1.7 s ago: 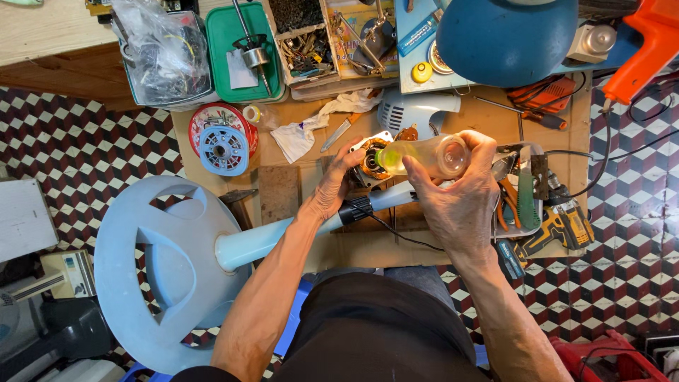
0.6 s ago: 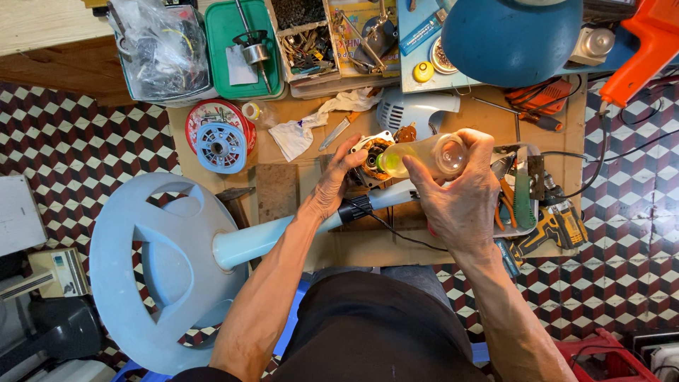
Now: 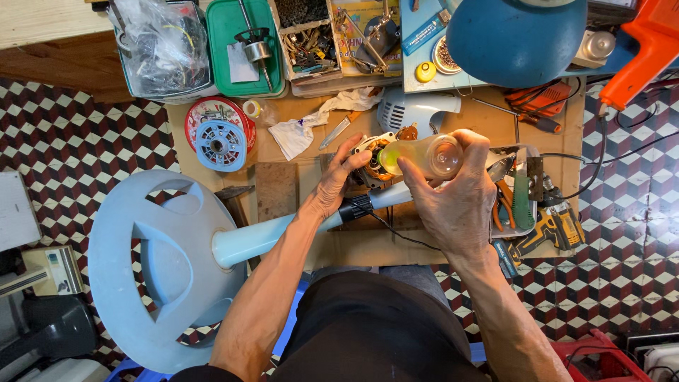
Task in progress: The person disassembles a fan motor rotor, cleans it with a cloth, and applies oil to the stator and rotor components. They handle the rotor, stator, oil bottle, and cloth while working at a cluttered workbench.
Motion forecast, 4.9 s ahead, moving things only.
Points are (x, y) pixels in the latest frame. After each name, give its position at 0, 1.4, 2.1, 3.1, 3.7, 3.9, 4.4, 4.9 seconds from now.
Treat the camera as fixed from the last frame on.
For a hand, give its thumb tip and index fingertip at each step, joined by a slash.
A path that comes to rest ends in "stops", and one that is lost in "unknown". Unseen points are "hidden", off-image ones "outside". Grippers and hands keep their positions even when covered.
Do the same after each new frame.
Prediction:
clear oil bottle with green cap: (424, 157) (620, 212) outside hidden hidden hidden hidden hidden
fan motor stator with copper windings: (375, 160) (373, 157) (365, 162) (369, 144) (370, 156) (373, 151) (402, 158) (396, 150)
left hand: (363, 156)/(362, 135) (357, 152)/(356, 136) (348, 154)/(348, 138) (352, 141)/(348, 127) (351, 152)/(363, 143) (355, 149)/(368, 138) (392, 166)/(365, 132) (384, 163)/(365, 136)
right hand: (403, 162)/(453, 136) (648, 247)/(621, 216) outside outside (590, 244)/(582, 248) (590, 255)/(556, 263) (502, 238)/(483, 239) (355, 185)/(355, 189)

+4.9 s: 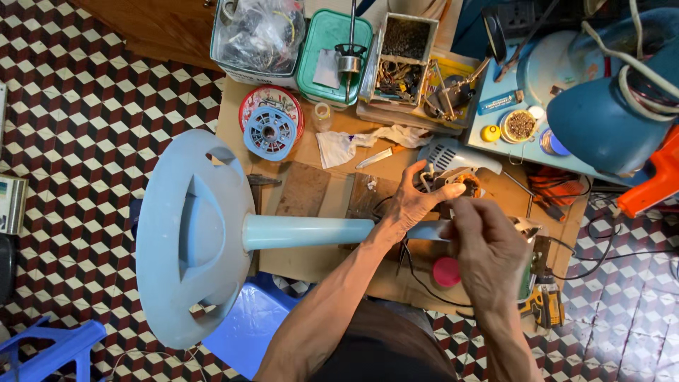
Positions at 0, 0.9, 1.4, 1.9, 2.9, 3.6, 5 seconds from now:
fan motor stator with copper windings: (458, 187) (448, 178) (445, 169) (458, 192) (470, 194) (466, 196) (457, 191)
metal rotor with shaft: (349, 63) (362, 58) (425, 87) (511, 202) (483, 196) (477, 198) (475, 193)
left hand: (453, 194)/(424, 164) (442, 174)/(415, 157) (432, 163)/(426, 156) (453, 183)/(440, 168) (459, 184)/(448, 170) (454, 186)/(447, 171) (446, 179)/(440, 169)
right hand: (458, 204)/(448, 207) outside (471, 8)/(473, 4) (590, 210)/(594, 209) (528, 205)/(534, 198) (513, 202)/(526, 210) (532, 194)/(536, 189)

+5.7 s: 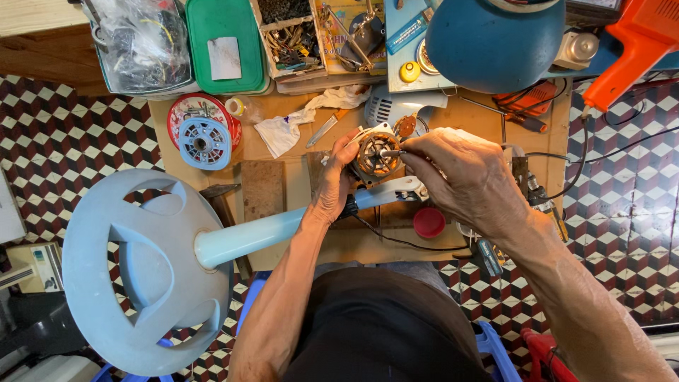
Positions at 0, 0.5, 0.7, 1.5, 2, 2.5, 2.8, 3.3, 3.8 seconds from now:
fan motor stator with copper windings: (377, 154) (377, 153) (376, 152) (372, 150) (367, 145) (381, 159) (382, 161) (375, 165) (378, 170)
metal rotor with shaft: (379, 154) (375, 153) (373, 152) (374, 150) (366, 144) (382, 158) (382, 160) (375, 165) (378, 170)
left hand: (350, 147)/(360, 131) (351, 148)/(358, 132) (350, 148)/(357, 132) (346, 145)/(354, 129) (338, 138)/(359, 133) (359, 149)/(375, 126) (357, 154)/(375, 136) (345, 152)/(370, 144) (353, 160)/(371, 142)
right hand: (405, 163)/(410, 150) (405, 158)/(412, 146) (405, 158)/(413, 145) (444, 152)/(449, 134) (580, 201)/(566, 199) (484, 234)/(471, 227) (505, 231)/(494, 225) (502, 237)/(492, 230) (503, 231)/(497, 226)

